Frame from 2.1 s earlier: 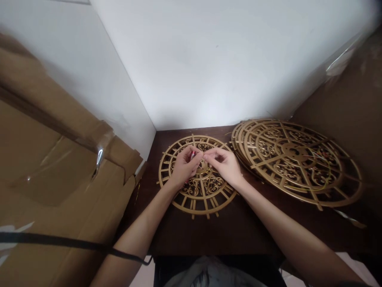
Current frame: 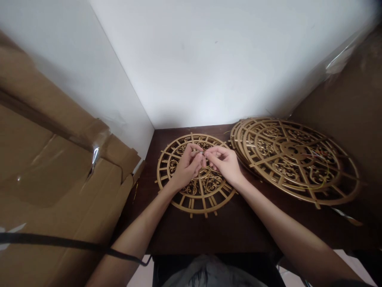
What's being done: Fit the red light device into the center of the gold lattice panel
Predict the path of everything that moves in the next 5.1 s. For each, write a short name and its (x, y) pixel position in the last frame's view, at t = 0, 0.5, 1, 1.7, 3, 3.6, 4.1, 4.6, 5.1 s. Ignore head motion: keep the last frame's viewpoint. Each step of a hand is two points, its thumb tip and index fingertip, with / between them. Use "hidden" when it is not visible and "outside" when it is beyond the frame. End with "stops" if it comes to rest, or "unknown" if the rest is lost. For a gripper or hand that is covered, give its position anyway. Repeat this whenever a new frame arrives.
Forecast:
red cylindrical battery stick: (193, 158) (192, 159) (189, 171) (188, 165) (191, 166) stops
left hand: (204, 154)/(202, 152) (203, 154)/(200, 153) (195, 148)/(193, 148) (189, 145)/(184, 149) (190, 145)/(185, 149) (192, 146)/(187, 150) stops
right hand: (205, 153)/(205, 156) (205, 154)/(205, 152) (210, 150)/(207, 149) (193, 181)/(193, 184) (196, 179)/(204, 185) stops

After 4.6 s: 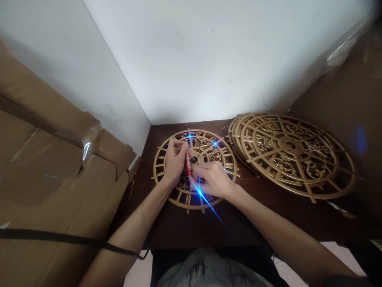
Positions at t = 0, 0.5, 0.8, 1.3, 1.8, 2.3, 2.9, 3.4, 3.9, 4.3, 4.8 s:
red cylindrical battery stick: (188, 163) (188, 163) (188, 163) (187, 164) (182, 163) stops
right hand: (193, 176)/(199, 183) (193, 176)/(200, 183) (193, 176)/(200, 183) (191, 178)/(200, 185) (206, 154)/(201, 149) (209, 159)/(200, 164) (193, 167)/(185, 155) (194, 169)/(184, 163) (195, 166)/(187, 157) (194, 169)/(189, 162) (194, 167)/(187, 161)

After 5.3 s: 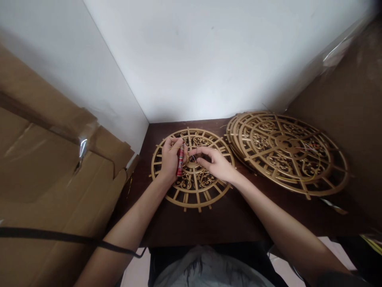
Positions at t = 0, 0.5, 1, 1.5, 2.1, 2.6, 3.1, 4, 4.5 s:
left hand: (184, 140)/(180, 144) (185, 139)/(179, 143) (185, 139)/(180, 143) (184, 139)/(179, 143) (177, 135)/(174, 141) (178, 137)/(175, 141) (182, 138)/(178, 142) (190, 138)/(189, 141) (194, 143)/(197, 142)
right hand: (199, 159)/(188, 156) (209, 161)/(192, 158) (204, 163)/(185, 160) (199, 154)/(195, 153) (204, 145)/(203, 143) (194, 163)/(191, 161) (195, 155)/(195, 167) (200, 147)/(197, 154) (205, 144)/(200, 150)

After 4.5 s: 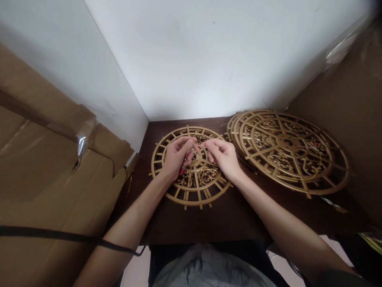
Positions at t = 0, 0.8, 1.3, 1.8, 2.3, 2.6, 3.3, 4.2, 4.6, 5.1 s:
left hand: (195, 142)/(197, 141) (199, 146)/(197, 146) (199, 146)/(194, 145) (201, 148)/(195, 146) (194, 142)/(201, 141) (202, 147)/(202, 140) (202, 150)/(199, 145) (198, 144)/(193, 145) (195, 141)/(191, 144) (192, 140)/(187, 143)
right hand: (206, 142)/(200, 148) (202, 148)/(199, 150) (201, 149)/(199, 147) (202, 145)/(202, 146) (203, 145)/(203, 147) (202, 145)/(201, 148) (203, 148)/(203, 151) (209, 145)/(203, 147) (211, 148)/(201, 149) (202, 152)/(199, 153)

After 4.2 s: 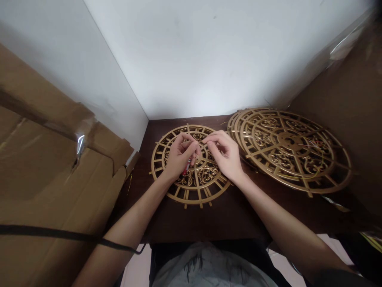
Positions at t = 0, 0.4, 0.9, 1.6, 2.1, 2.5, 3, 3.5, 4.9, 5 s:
left hand: (198, 143)/(194, 144) (195, 140)/(191, 143) (192, 139)/(187, 142) (184, 134)/(178, 140) (184, 134)/(178, 141) (186, 135)/(179, 141) (185, 135)/(179, 141) (185, 135)/(179, 141) (189, 137)/(181, 144) (189, 137)/(182, 144)
right hand: (210, 143)/(204, 145) (211, 146)/(201, 148) (202, 151)/(199, 151) (191, 172)/(192, 174) (190, 173)/(192, 175) (191, 173)/(198, 178) (188, 173)/(195, 178) (186, 175)/(188, 169) (186, 178)/(181, 173) (186, 177)/(182, 174)

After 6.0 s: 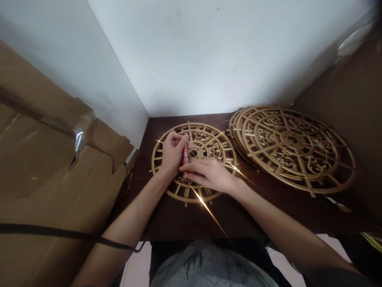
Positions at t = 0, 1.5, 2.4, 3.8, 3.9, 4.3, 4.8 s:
left hand: (189, 134)/(181, 141) (189, 135)/(182, 140) (184, 133)/(179, 134) (193, 134)/(188, 142) (193, 134)/(189, 143) (197, 137)/(192, 145) (197, 138)/(194, 146)
right hand: (185, 176)/(181, 171) (186, 178)/(181, 171) (203, 155)/(195, 155) (199, 148)/(199, 150) stops

